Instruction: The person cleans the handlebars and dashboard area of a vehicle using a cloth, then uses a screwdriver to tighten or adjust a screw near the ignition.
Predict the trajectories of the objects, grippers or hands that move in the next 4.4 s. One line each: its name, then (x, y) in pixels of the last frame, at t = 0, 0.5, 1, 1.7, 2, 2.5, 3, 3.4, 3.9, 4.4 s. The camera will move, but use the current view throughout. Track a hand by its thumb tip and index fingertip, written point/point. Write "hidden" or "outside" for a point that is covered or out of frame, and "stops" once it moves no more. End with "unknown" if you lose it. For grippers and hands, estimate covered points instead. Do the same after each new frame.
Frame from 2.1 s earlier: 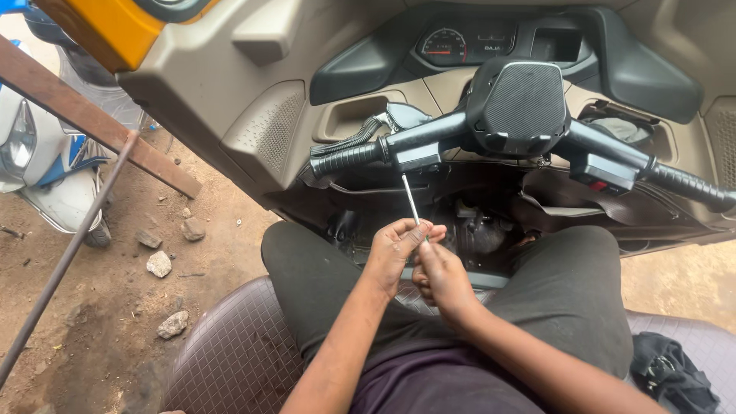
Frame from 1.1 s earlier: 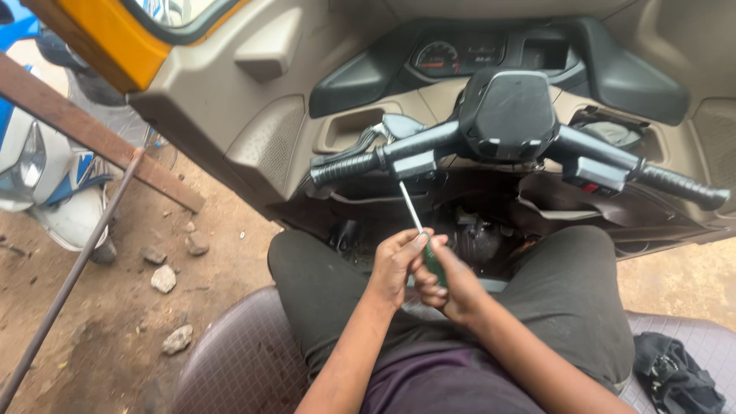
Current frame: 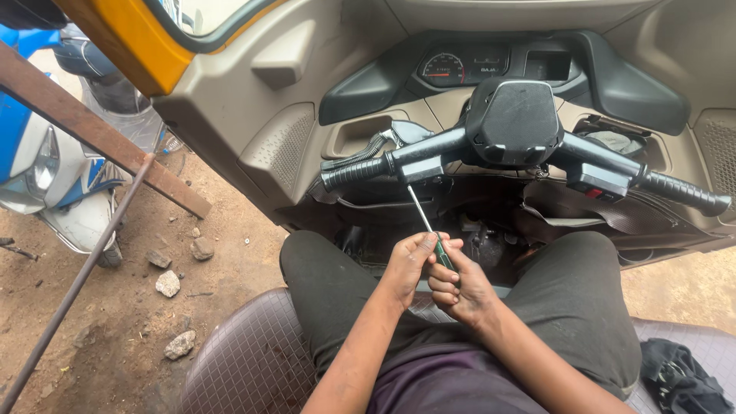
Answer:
left hand: (434, 234)/(448, 239) (439, 232)/(448, 236) (436, 230)/(443, 232) (431, 229)/(447, 240) (424, 234)/(443, 239) (427, 228)/(439, 241) (427, 232)/(447, 241) (423, 225)/(433, 233) (416, 228)/(432, 233) (425, 230)/(436, 229)
right hand: (449, 242)/(437, 261) (444, 253)/(441, 249) (434, 250)/(434, 251) (433, 248)/(436, 251) (441, 240)/(433, 259) (430, 244)/(426, 259) (442, 236)/(429, 256) (430, 244)/(427, 258) (441, 233)/(430, 250) (424, 246)/(423, 247)

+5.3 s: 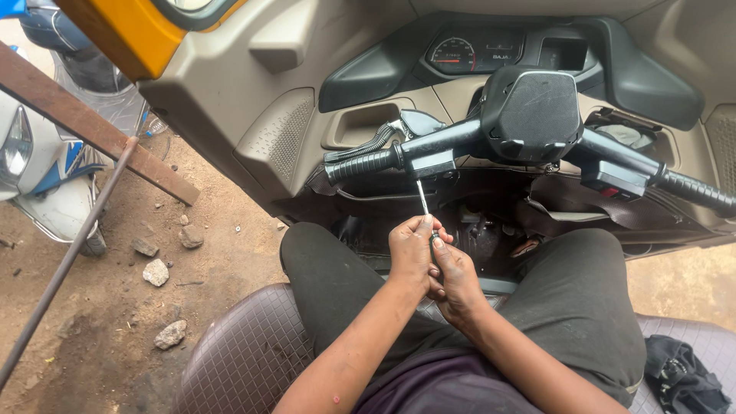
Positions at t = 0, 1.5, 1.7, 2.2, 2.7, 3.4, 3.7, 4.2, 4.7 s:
left hand: (428, 214)/(439, 227) (422, 206)/(431, 203) (423, 209)/(429, 202) (426, 205)/(435, 199) (427, 197)/(431, 186) (424, 190)/(432, 184) (427, 184)/(435, 181) (423, 203)/(437, 208) (421, 202)/(430, 205)
right hand: (440, 240)/(429, 256) (433, 233)/(423, 249) (436, 228)/(423, 243) (444, 233)/(432, 256) (437, 239)/(449, 248) (438, 239)/(429, 256) (444, 229)/(437, 253) (449, 228)/(435, 252) (425, 248)/(436, 256)

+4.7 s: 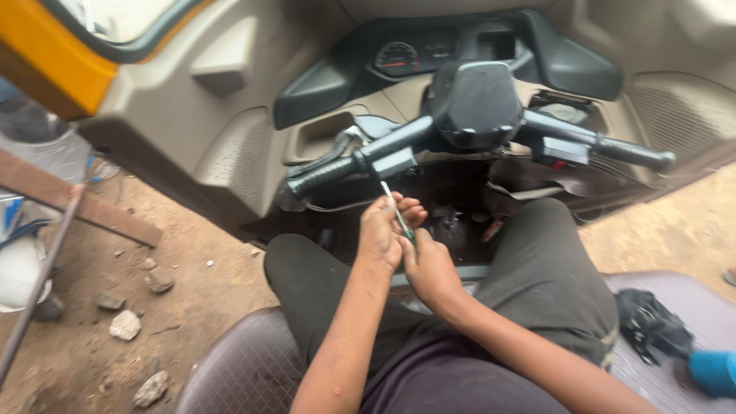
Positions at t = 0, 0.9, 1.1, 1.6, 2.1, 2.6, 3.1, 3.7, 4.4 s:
left hand: (390, 197)/(399, 197) (384, 189)/(394, 187) (384, 187)/(394, 185) (393, 198)/(404, 200) (397, 200)/(406, 194) (389, 196)/(395, 187) (385, 191)/(393, 182) (388, 186)/(396, 175) (387, 189)/(396, 184)
right hand: (401, 239)/(413, 245) (422, 229)/(417, 251) (417, 244)/(421, 238) (413, 235)/(416, 240) (412, 234)/(402, 244) (408, 227)/(408, 246) (409, 232)/(427, 235) (407, 216)/(403, 235) (418, 214)/(408, 234)

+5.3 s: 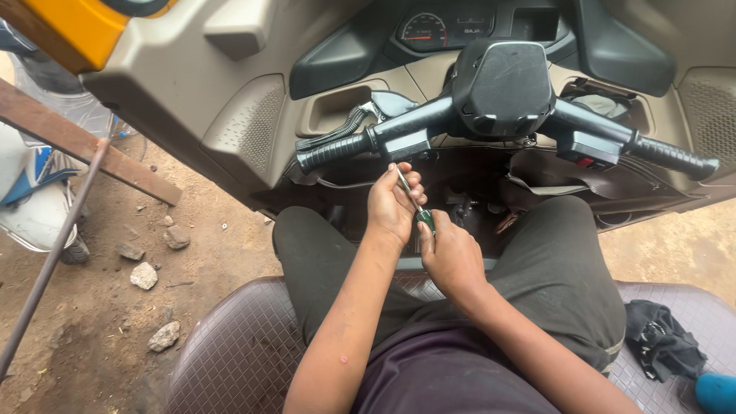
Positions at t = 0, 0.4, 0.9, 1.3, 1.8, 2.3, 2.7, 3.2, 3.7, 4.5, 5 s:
green-handled screwdriver: (420, 210) (419, 209) (420, 208) (419, 210) (419, 204) (408, 217) (415, 217) (415, 210) (414, 209) (411, 218) (441, 221)
left hand: (393, 166)/(406, 170) (397, 166)/(406, 169) (399, 164)/(411, 168) (398, 162)/(411, 164) (398, 162)/(410, 161) (386, 180)/(400, 180) (395, 165)/(411, 167) (390, 169)/(406, 168) (390, 169)/(407, 166) (396, 167)/(411, 171) (425, 176)/(441, 180)
right hand: (421, 226)/(431, 215) (420, 222)/(431, 223) (423, 223)/(423, 236) (425, 215)/(412, 229) (423, 214)/(413, 231) (410, 218)/(411, 235) (418, 235)/(425, 246) (416, 223)/(424, 235) (417, 223)/(427, 231) (413, 226)/(405, 243) (442, 231)/(436, 249)

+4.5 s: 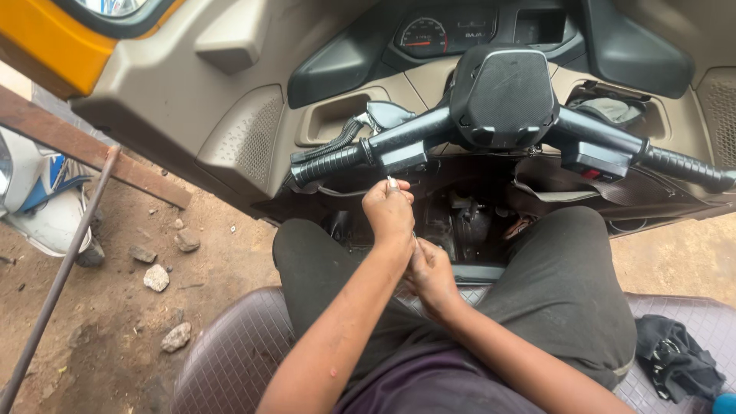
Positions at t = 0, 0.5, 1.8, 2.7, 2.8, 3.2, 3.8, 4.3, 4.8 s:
green-handled screwdriver: (408, 232) (438, 235) (445, 226) (444, 225) (445, 225) (448, 229) (444, 234) (451, 236) (445, 234)
left hand: (393, 181)/(408, 186) (422, 190)/(438, 194) (428, 179)/(446, 178) (428, 180)/(446, 180) (426, 179)/(445, 178) (447, 217)/(465, 224) (453, 232)/(451, 236) (456, 233)/(470, 240) (453, 217)/(475, 228)
right hand: (410, 240)/(402, 257) (440, 246)/(434, 263) (445, 240)/(445, 258) (447, 242)/(447, 254) (447, 240)/(450, 253) (459, 226)/(447, 247) (450, 249)/(444, 253) (472, 239)/(456, 248) (452, 242)/(446, 256)

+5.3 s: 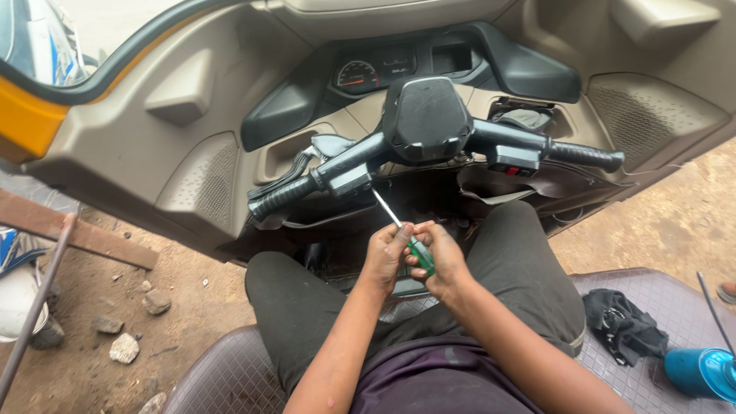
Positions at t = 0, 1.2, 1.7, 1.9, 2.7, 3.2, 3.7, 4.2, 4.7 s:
left hand: (412, 225)/(424, 228) (410, 227)/(416, 233) (408, 224)/(422, 222) (406, 227)/(417, 227) (410, 224)/(420, 226) (393, 222)/(407, 220) (405, 227)/(415, 229) (404, 229)/(417, 228) (409, 224)/(422, 225)
right hand: (422, 225)/(414, 235) (419, 241)/(410, 254) (418, 241)/(409, 252) (421, 238)/(411, 251) (410, 242)/(417, 235) (415, 241)/(413, 250) (422, 234)/(412, 255) (422, 232)/(412, 249) (422, 230)/(415, 244)

